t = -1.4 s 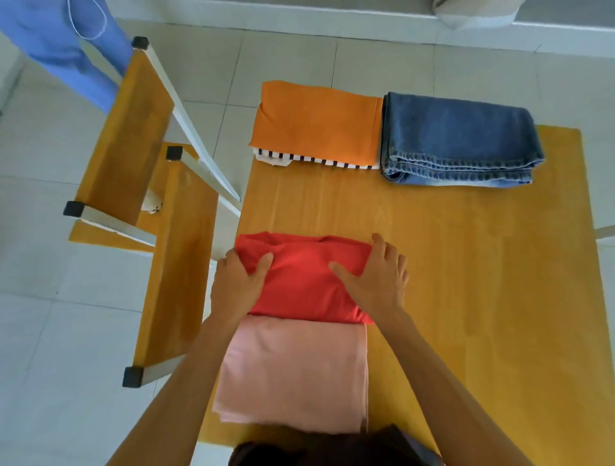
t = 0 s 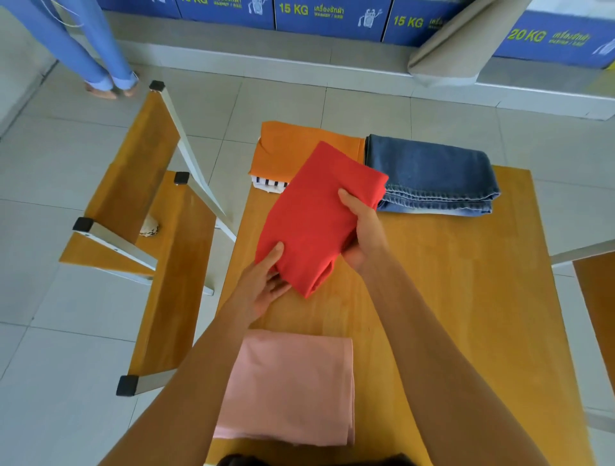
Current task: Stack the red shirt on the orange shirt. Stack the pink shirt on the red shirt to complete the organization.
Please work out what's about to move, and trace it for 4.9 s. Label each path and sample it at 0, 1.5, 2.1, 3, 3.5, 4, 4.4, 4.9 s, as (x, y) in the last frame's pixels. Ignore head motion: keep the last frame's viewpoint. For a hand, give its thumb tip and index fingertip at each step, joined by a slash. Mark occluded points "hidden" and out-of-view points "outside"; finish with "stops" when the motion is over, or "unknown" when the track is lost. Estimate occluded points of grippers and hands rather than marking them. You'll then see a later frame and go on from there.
folded red shirt: (317, 215) (310, 142) (306, 142) (307, 153) stops
folded pink shirt: (286, 387) (286, 387) (286, 387) (286, 387) (286, 387) (286, 387) (286, 387) (288, 364)
left hand: (285, 246)/(283, 252) (250, 97)/(257, 136) (261, 125)/(261, 147) (287, 111)/(289, 103) (300, 139)/(297, 120) (298, 136)/(291, 106) (268, 265)/(255, 243) (243, 345)/(224, 350)
right hand: (333, 195)/(334, 192) (358, 130)/(367, 146) (352, 134)/(362, 143) (329, 121)/(337, 98) (312, 145)/(317, 126) (310, 138)/(321, 114) (313, 264)/(325, 233) (328, 363)/(358, 366)

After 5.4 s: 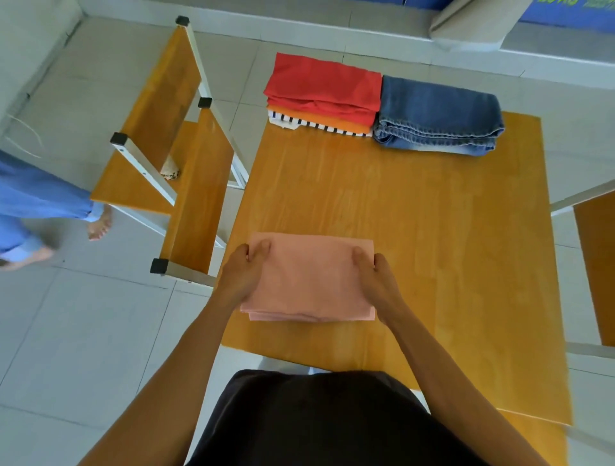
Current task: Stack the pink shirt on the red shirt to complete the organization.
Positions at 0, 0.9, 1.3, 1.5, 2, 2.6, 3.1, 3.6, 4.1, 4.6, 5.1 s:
folded pink shirt: (309, 277) (333, 75) (330, 84) (327, 86) (327, 72) (327, 75) (327, 77) (324, 77) (324, 80) stops
left hand: (267, 237)/(256, 247) (293, 29)/(292, 15) (295, 48)/(294, 37) (287, 54)/(276, 40) (282, 36)/(280, 52) (281, 79)/(277, 77) (290, 54)/(279, 70) (282, 59)/(278, 73) (322, 61)/(321, 44) (314, 61)/(304, 44) (292, 61)/(282, 84)
right hand: (359, 248)/(359, 263) (370, 35)/(380, 55) (365, 51)/(373, 69) (366, 60)/(373, 73) (382, 60)/(385, 72) (378, 73)/(382, 82) (366, 66)/(377, 85) (366, 75)/(375, 89) (334, 62)/(343, 52) (338, 64)/(356, 57) (367, 67)/(370, 95)

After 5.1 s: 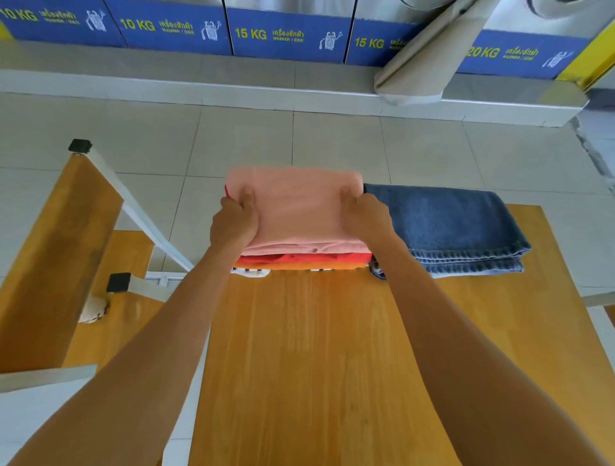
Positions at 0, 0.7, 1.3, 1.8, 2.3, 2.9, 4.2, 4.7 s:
left hand: (247, 187)/(237, 206) (235, 163)/(232, 181) (253, 198)/(228, 214) (296, 232)/(293, 212) (283, 254)/(276, 250) (295, 194)/(288, 169) (295, 172)/(283, 141) (286, 182)/(269, 157)
right hand: (348, 185)/(353, 210) (362, 170)/(364, 189) (350, 204)/(377, 215) (319, 243)/(314, 230) (337, 245)/(334, 247) (303, 195)/(309, 171) (322, 175)/(324, 145) (339, 182)/(353, 161)

